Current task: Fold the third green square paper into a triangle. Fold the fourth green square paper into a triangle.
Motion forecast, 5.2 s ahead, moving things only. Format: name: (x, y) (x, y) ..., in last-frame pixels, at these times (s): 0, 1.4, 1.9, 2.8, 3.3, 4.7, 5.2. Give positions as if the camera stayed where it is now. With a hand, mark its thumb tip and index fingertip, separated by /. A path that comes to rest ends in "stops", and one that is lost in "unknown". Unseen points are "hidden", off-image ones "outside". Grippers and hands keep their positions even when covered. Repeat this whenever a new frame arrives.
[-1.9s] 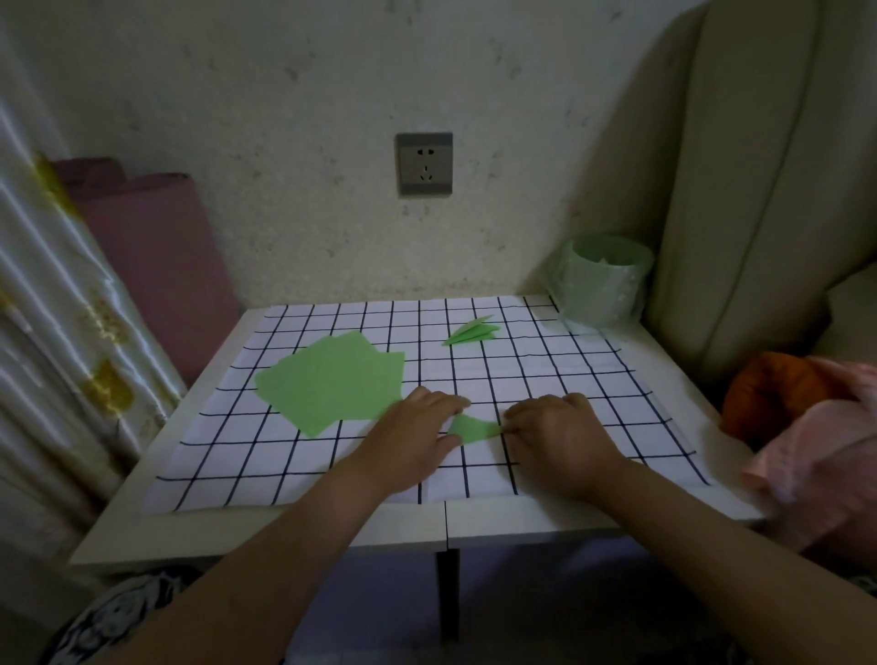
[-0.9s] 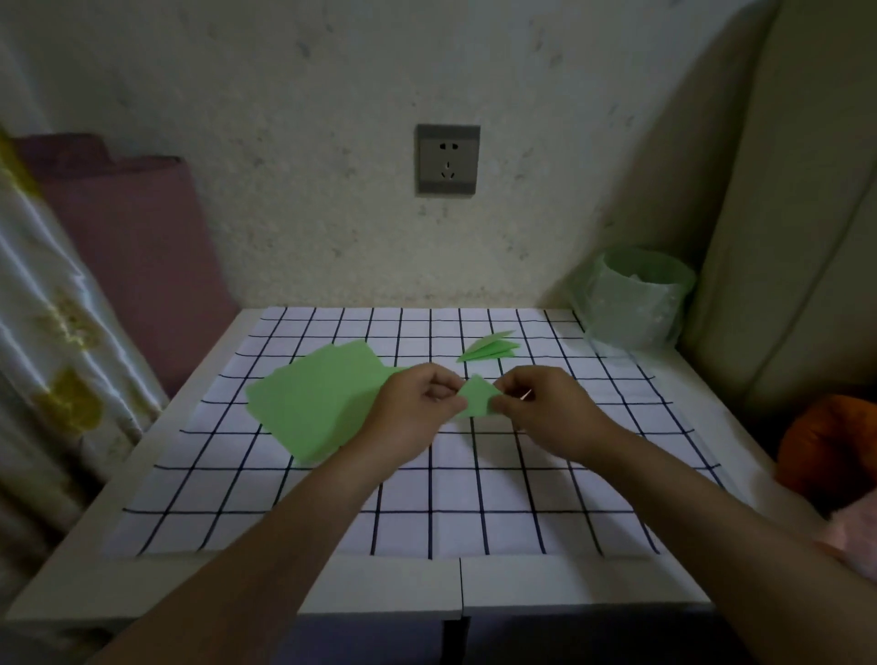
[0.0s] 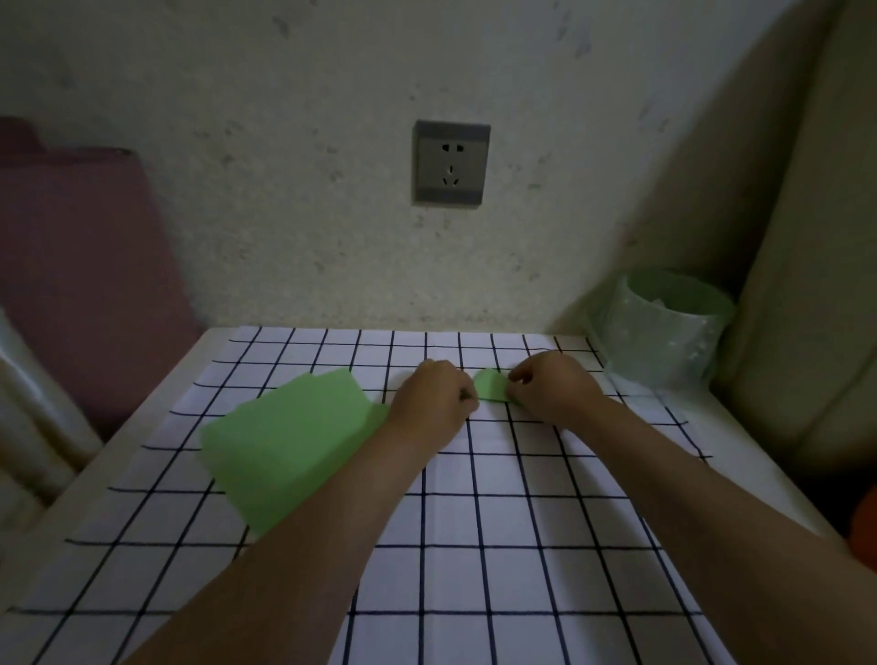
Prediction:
small folded green paper triangle: (491, 384) (464, 359) stops
green origami paper sheet: (310, 448) (310, 448) (310, 448) (343, 442) (343, 462) (479, 464) (476, 466)
left hand: (472, 399)/(476, 400) (437, 365)/(447, 340) (441, 367)/(450, 351) (353, 489)/(355, 416) (330, 487)/(337, 439) (496, 502)/(460, 432) (469, 491)/(439, 423)
right hand: (511, 385)/(505, 380) (475, 372)/(480, 337) (473, 374)/(480, 326) (355, 514)/(357, 450) (370, 488)/(354, 429) (499, 503)/(514, 501) (495, 485)/(505, 447)

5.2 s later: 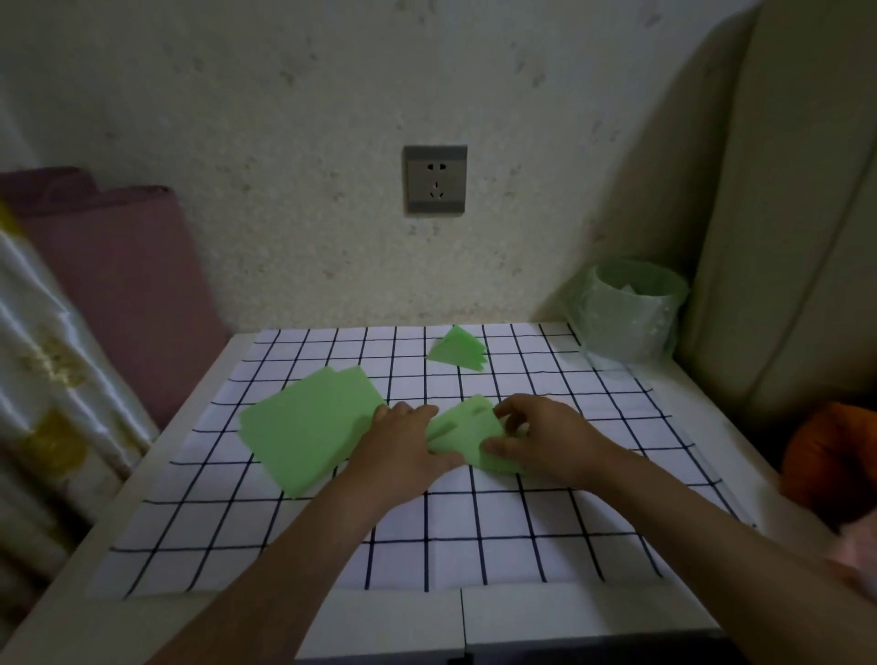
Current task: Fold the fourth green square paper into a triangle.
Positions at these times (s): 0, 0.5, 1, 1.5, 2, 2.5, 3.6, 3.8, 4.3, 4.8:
green origami paper sheet: (470, 433) (470, 427) (473, 422) (470, 426) (469, 426) (478, 436) (480, 469) (482, 468) (484, 461) (476, 456)
left hand: (463, 449)/(436, 398) (457, 453)/(457, 430) (459, 410)/(449, 424) (460, 403)/(455, 376) (457, 400)/(452, 372) (464, 409)/(461, 382) (468, 448)/(478, 456) (465, 448)/(477, 457) (457, 500)/(489, 485) (445, 526)/(487, 507)
right hand: (484, 444)/(493, 415) (473, 435)/(483, 383) (480, 406)/(488, 413) (484, 401)/(471, 402) (482, 395)/(469, 405) (488, 400)/(483, 408) (485, 438)/(479, 426) (487, 440)/(475, 451) (482, 443)/(475, 445) (495, 479)/(500, 481)

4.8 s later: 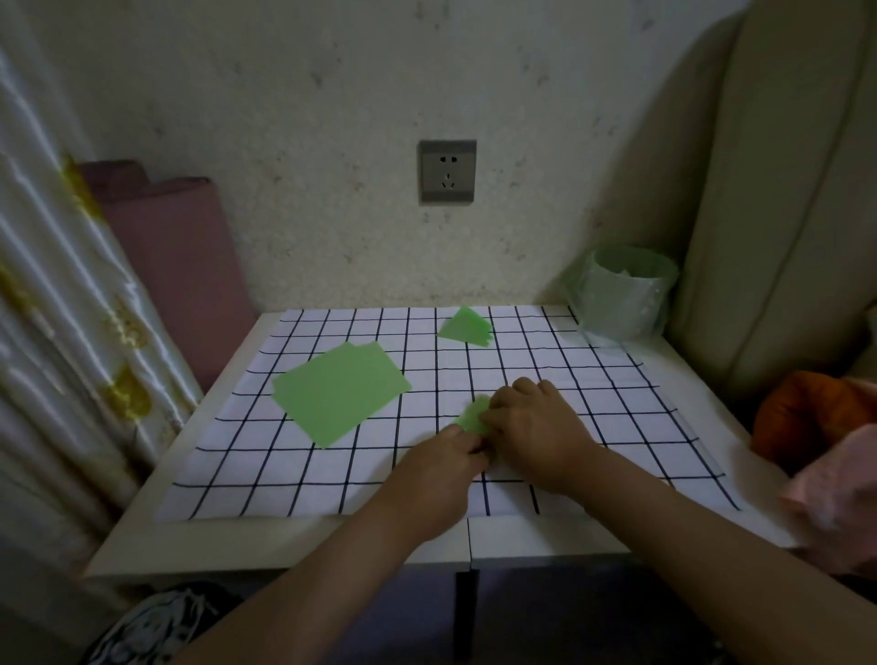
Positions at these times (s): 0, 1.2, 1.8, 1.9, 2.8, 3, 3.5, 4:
green origami paper sheet: (481, 420) (479, 432) (482, 432) (487, 426) (504, 431) (507, 431) (507, 427) (499, 425)
left hand: (454, 469)/(490, 456) (385, 469)/(427, 440) (434, 451)/(450, 428) (478, 466)/(490, 460) (507, 461)/(541, 429) (508, 463)/(540, 430) (515, 455)/(515, 422) (499, 442)/(501, 414)
right hand: (498, 434)/(502, 436) (508, 460)/(517, 471) (508, 458)/(512, 468) (505, 459)/(513, 468) (569, 441)/(580, 453) (576, 445)/(589, 460) (547, 449)/(544, 424) (530, 430)/(544, 440)

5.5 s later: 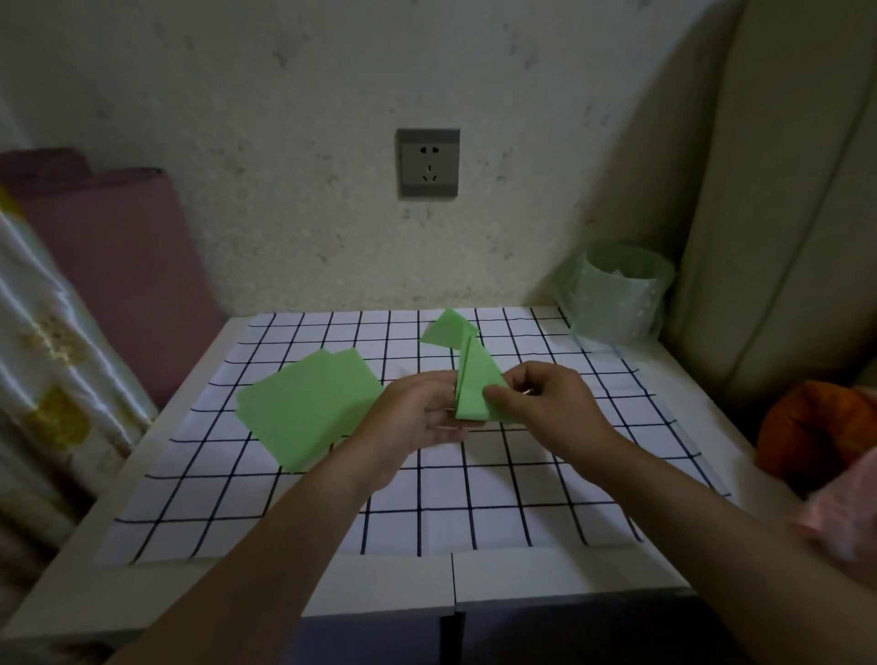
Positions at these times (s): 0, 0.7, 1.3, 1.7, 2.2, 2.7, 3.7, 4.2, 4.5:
green origami paper sheet: (478, 385) (471, 404) (481, 421) (487, 452) (480, 460) (488, 466) (481, 449) (480, 451) (477, 441)
left hand: (458, 389)/(476, 378) (451, 376)/(441, 338) (448, 386)/(456, 376) (450, 433)/(459, 419) (441, 455)/(452, 433) (458, 462)/(481, 460) (441, 439)/(452, 417) (438, 429)/(448, 406) (436, 410)/(444, 395)
right hand: (487, 390)/(497, 397) (479, 397)/(483, 404) (488, 407)/(488, 411) (486, 431)/(493, 432) (474, 442)/(482, 436) (473, 442)/(481, 434) (487, 430)/(481, 429) (479, 431)/(477, 435) (476, 422)/(476, 426)

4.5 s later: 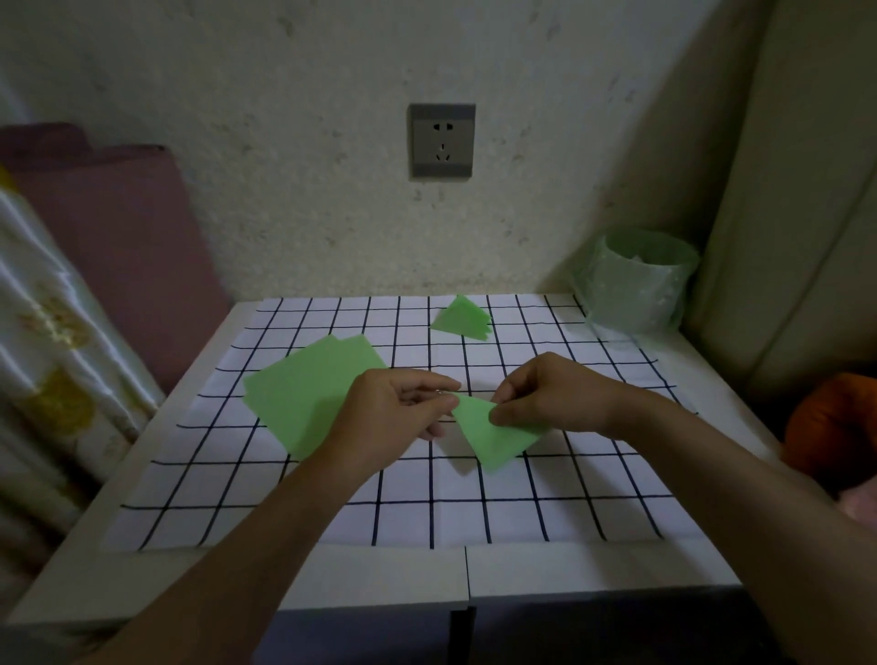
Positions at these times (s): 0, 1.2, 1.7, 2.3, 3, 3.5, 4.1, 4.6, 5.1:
green origami paper sheet: (492, 432) (506, 437) (486, 430) (492, 457) (506, 439) (511, 442) (508, 446) (507, 447) (493, 447)
left hand: (450, 399)/(458, 384) (453, 394)/(466, 385) (437, 401)/(444, 398) (442, 448)/(476, 456) (490, 486)/(506, 465) (498, 480)/(507, 466) (492, 470)/(516, 454) (506, 476)/(515, 458) (500, 496)/(506, 484)
right hand: (491, 412)/(491, 416) (477, 397)/(479, 409) (491, 407)/(498, 416) (481, 429)/(490, 430) (516, 458)/(497, 461) (535, 440)/(509, 427) (543, 449)/(525, 420) (532, 471)/(493, 457) (529, 466)/(497, 447)

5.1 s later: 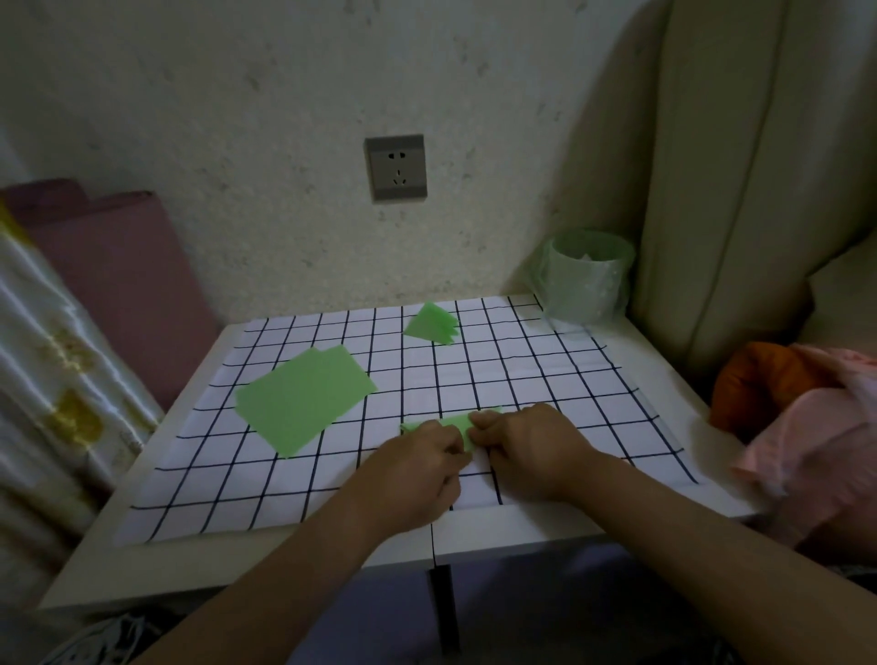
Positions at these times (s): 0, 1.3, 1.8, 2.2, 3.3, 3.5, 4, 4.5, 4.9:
green origami paper sheet: (454, 431) (449, 433) (450, 424) (436, 402) (446, 370) (449, 370) (451, 383) (441, 392) (448, 412)
left hand: (457, 470)/(468, 462) (455, 479)/(471, 446) (442, 424)/(445, 430) (424, 383)/(430, 386) (427, 376)/(443, 378) (435, 385)/(441, 370) (425, 381)/(438, 360) (422, 384)/(436, 371) (430, 401)/(443, 391)
right hand: (486, 445)/(460, 432) (486, 442)/(467, 433) (459, 436)/(457, 419) (449, 382)/(442, 373) (449, 372)/(451, 369) (446, 372)/(457, 348) (461, 363)/(453, 352) (463, 379)/(456, 367) (461, 401)/(459, 395)

